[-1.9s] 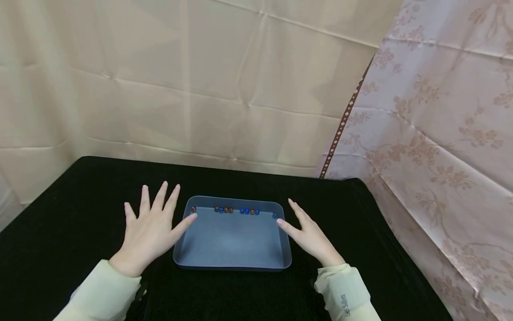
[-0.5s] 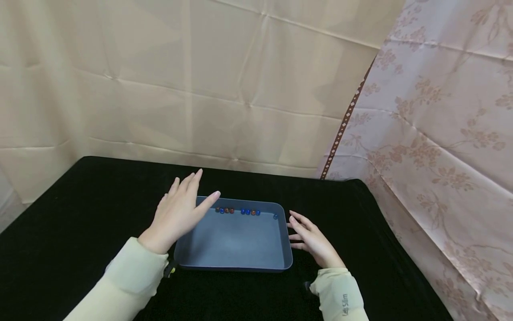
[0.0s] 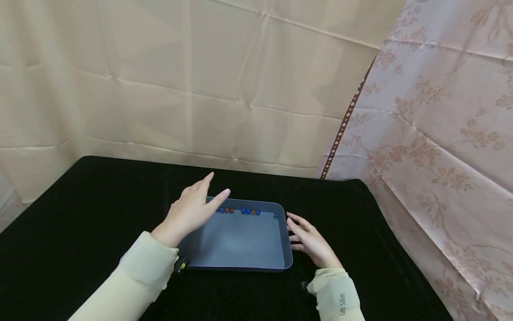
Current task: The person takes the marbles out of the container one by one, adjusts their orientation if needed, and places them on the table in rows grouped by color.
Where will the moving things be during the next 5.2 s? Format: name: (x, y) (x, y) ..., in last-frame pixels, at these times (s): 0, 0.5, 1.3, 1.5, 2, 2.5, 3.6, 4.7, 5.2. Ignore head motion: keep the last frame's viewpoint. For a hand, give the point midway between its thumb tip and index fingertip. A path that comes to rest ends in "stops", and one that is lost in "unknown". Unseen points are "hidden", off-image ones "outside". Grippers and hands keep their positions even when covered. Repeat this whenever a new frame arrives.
left hand: (220, 181) (226, 181) (246, 192) (251, 194) (260, 202) (267, 205) (275, 214) (279, 217) (278, 219)
right hand: (289, 216) (286, 220) (285, 227) stops

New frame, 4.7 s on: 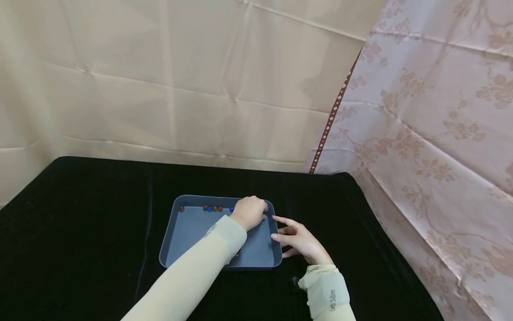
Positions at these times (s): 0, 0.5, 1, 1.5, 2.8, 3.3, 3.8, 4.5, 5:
blue glass marble: hidden hidden hidden hidden (276, 234) (276, 248) (271, 259) (264, 280) (261, 283)
left hand: (267, 214) (267, 215) (270, 215) (269, 211) (280, 236) (278, 250) (274, 261) (267, 284) (264, 286)

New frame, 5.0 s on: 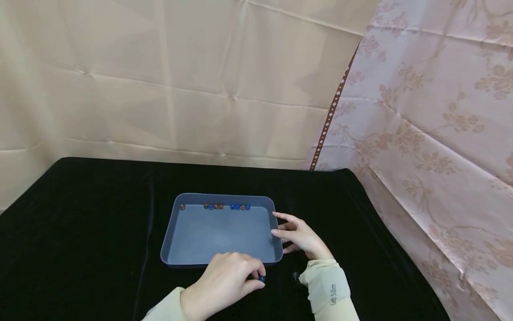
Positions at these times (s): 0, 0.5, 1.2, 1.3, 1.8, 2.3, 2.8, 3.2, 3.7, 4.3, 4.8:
blue glass marble: (262, 279) (258, 285) (253, 291) stops
left hand: (265, 282) (262, 289) (257, 295) (256, 296) (255, 296) (256, 293) (258, 285) (251, 252) (246, 221) (247, 210) (249, 210)

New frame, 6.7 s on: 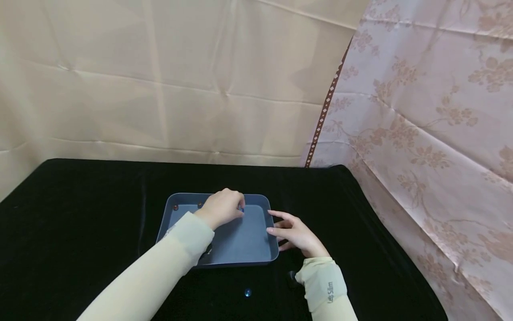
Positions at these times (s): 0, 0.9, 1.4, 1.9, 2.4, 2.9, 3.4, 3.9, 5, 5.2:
blue glass marble: (241, 210) (244, 223) (244, 236) (241, 256) (239, 273) (238, 279) (235, 284) (234, 286) (230, 289) (230, 290)
left hand: (245, 211) (249, 227) (249, 239) (246, 260) (243, 277) (242, 284) (239, 288) (238, 290) (234, 295) (234, 295)

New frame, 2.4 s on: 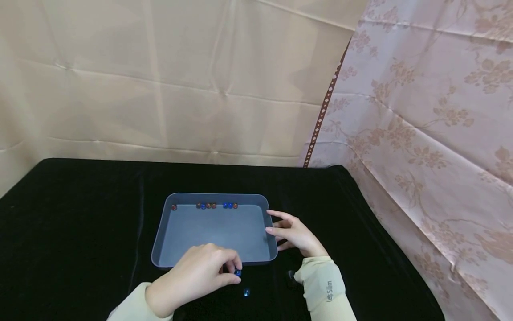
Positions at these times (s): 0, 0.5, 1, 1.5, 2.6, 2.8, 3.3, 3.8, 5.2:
blue glass marble: (238, 273) (237, 279) (234, 283) (233, 285) (229, 289) (229, 289) (229, 290) hidden (227, 292)
left hand: (242, 276) (242, 283) (238, 287) (237, 290) (233, 294) stops

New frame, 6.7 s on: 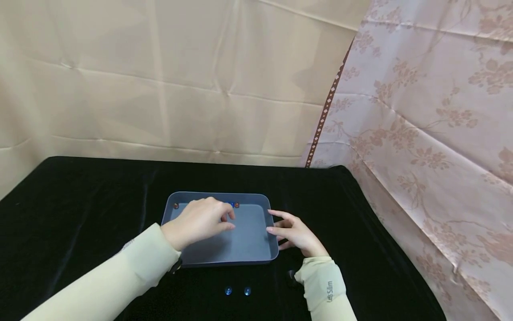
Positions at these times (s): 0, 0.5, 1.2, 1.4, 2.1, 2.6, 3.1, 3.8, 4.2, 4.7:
amber glass marble: (237, 205) (237, 205) hidden hidden (238, 205) hidden hidden (245, 209) (250, 215) (254, 226)
left hand: (235, 225) (237, 218) (239, 206) (239, 206) (237, 209) (239, 210) (242, 209) (248, 213) (253, 219) (256, 229)

